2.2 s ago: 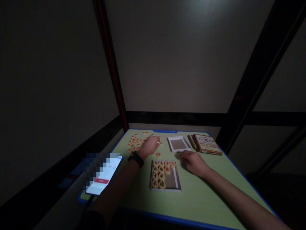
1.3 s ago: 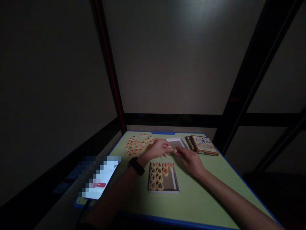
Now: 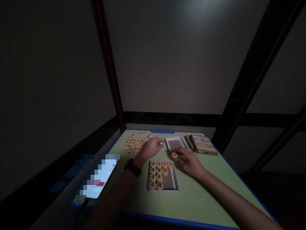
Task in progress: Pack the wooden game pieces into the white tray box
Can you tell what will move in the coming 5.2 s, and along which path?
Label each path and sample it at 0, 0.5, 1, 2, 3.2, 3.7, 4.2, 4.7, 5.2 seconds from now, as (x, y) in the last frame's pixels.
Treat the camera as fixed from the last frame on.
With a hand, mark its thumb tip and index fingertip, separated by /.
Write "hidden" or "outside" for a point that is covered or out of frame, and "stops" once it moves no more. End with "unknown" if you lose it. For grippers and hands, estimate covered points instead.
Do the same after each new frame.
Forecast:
round wooden piece with red character: (175, 155) (176, 154) (175, 153) (170, 171) (171, 172) (171, 171) hidden hidden hidden
round wooden piece with red character: (162, 143) (164, 149) (163, 149) (163, 150) (161, 148) (166, 153) (170, 163) (170, 169) (170, 170)
left hand: (161, 144)/(165, 146) (165, 153)/(167, 147) (173, 153)/(172, 158) (167, 148)/(165, 155) (165, 152)/(165, 147) (170, 160)/(169, 147) (170, 165)/(172, 155) (166, 156)/(168, 150) (165, 152)/(167, 147)
right hand: (176, 157)/(172, 153) (173, 156)/(174, 154) (170, 156)/(176, 155) (173, 175)/(174, 174) (174, 172)/(173, 173) (174, 162)/(168, 155) (170, 165)/(166, 159) (171, 173)/(171, 170) (171, 174)/(170, 169)

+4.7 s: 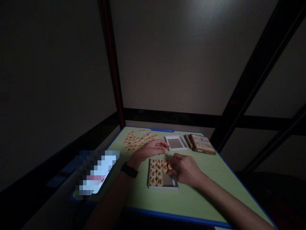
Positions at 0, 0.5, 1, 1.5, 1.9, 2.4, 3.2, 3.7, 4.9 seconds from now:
round wooden piece with red character: hidden hidden hidden hidden hidden (137, 149) (149, 143) (165, 157) (166, 163)
round wooden piece with red character: hidden hidden hidden hidden hidden hidden (152, 136) (172, 153) hidden
left hand: (167, 154)/(169, 148) (166, 150)/(167, 145) (155, 138)/(154, 137) (138, 136)/(142, 132) (136, 142)/(139, 142) (134, 152)/(138, 149) (148, 145)/(150, 143) (166, 163)/(167, 158) (168, 163)/(168, 158)
right hand: (171, 171)/(171, 167) (170, 172)/(170, 167) (172, 155)/(174, 161) (173, 153)/(177, 163) (173, 154)/(177, 163) unknown

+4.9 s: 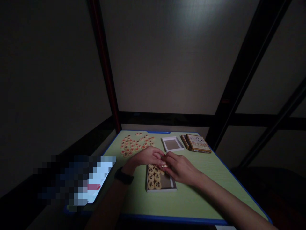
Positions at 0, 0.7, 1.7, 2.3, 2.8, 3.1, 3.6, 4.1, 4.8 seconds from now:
round wooden piece with red character: (164, 165) (163, 179) hidden hidden hidden hidden hidden hidden hidden
left hand: (166, 165)/(165, 160) (164, 150)/(162, 150) (163, 149)/(162, 150) (164, 150)/(162, 151) (164, 150)/(163, 151) (164, 150)/(163, 151) (152, 136)/(150, 137) (133, 142)/(135, 141) (128, 153)/(130, 150)
right hand: (164, 168)/(164, 164) (169, 181)/(171, 178) (166, 179)/(165, 176) (165, 186)/(163, 178) (167, 181)/(164, 178) (166, 182)/(164, 178) (165, 178)/(161, 173) (170, 154)/(166, 151) (171, 156)/(166, 153)

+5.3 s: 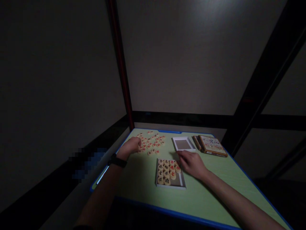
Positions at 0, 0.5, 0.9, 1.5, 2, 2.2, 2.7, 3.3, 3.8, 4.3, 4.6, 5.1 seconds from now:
round wooden piece with red character: hidden hidden (144, 139) (177, 152) (179, 159) (180, 172) (178, 178) hidden hidden (179, 176) stops
round wooden piece with red character: hidden hidden hidden hidden hidden hidden hidden hidden hidden hidden (138, 148) (175, 153)
left hand: (135, 151)/(140, 148) (137, 147)/(142, 146) (139, 146)/(143, 146) (177, 153)/(177, 151) (174, 149)/(175, 148) (171, 148)/(172, 148) (173, 151)/(174, 151) (175, 152)/(175, 152) (174, 151)/(174, 152) (133, 147)/(138, 147) (136, 148)/(138, 149) (176, 155)/(174, 156)
right hand: (181, 156)/(175, 154) (180, 158)/(174, 155) (179, 159)/(174, 156) (177, 156)/(174, 149) (179, 163)/(177, 161) (183, 177)/(179, 174) (183, 182)/(181, 180) (181, 176)/(182, 175) (182, 176)/(182, 175) (181, 159)/(181, 162) (181, 156)/(182, 160) (178, 156)/(173, 150)

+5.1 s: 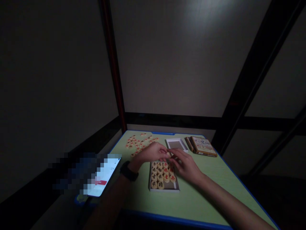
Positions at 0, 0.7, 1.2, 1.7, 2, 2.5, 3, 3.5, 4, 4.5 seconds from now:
round wooden piece with red character: (168, 155) (169, 157) (170, 157) (174, 176) stops
left hand: (169, 157)/(168, 159) (172, 163)/(166, 155) (171, 160)/(166, 154) (169, 152)/(165, 151) (169, 152)/(166, 151) (166, 146)/(163, 147) (138, 140)/(140, 139) (138, 150)/(139, 148) (139, 149)/(141, 147) (139, 144)/(142, 142)
right hand: (171, 158)/(166, 152) (169, 161)/(167, 156) (171, 159)/(168, 157) (177, 180)/(172, 177) (178, 181)/(172, 179) (178, 181)/(171, 176) (172, 174)/(171, 172) (164, 150)/(160, 150) (148, 146)/(145, 146) (146, 145)/(143, 142)

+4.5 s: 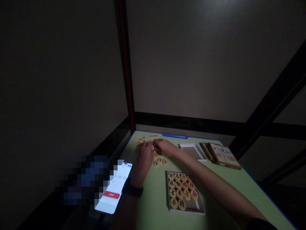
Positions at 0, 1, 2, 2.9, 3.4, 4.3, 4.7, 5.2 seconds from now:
round wooden piece with red character: (152, 148) (178, 166) (148, 140) (178, 161) (182, 168) (185, 176) (185, 176) (190, 204)
round wooden piece with red character: hidden (184, 166) (160, 152) (186, 165) (186, 169) (186, 174) (186, 173) (190, 200)
left hand: (151, 149)/(154, 147) (182, 173)/(177, 160) (150, 141)/(147, 137) (183, 166)/(181, 158) (185, 171)/(179, 162) (187, 175)/(183, 165) (185, 171)/(184, 164) (179, 158)/(177, 157)
right hand: (158, 150)/(154, 146) (181, 170)/(176, 167) (164, 153)/(160, 154) (186, 167)/(183, 164) (183, 176)/(184, 168) (184, 179)/(180, 168) (185, 179)/(182, 172) (189, 209)/(189, 206)

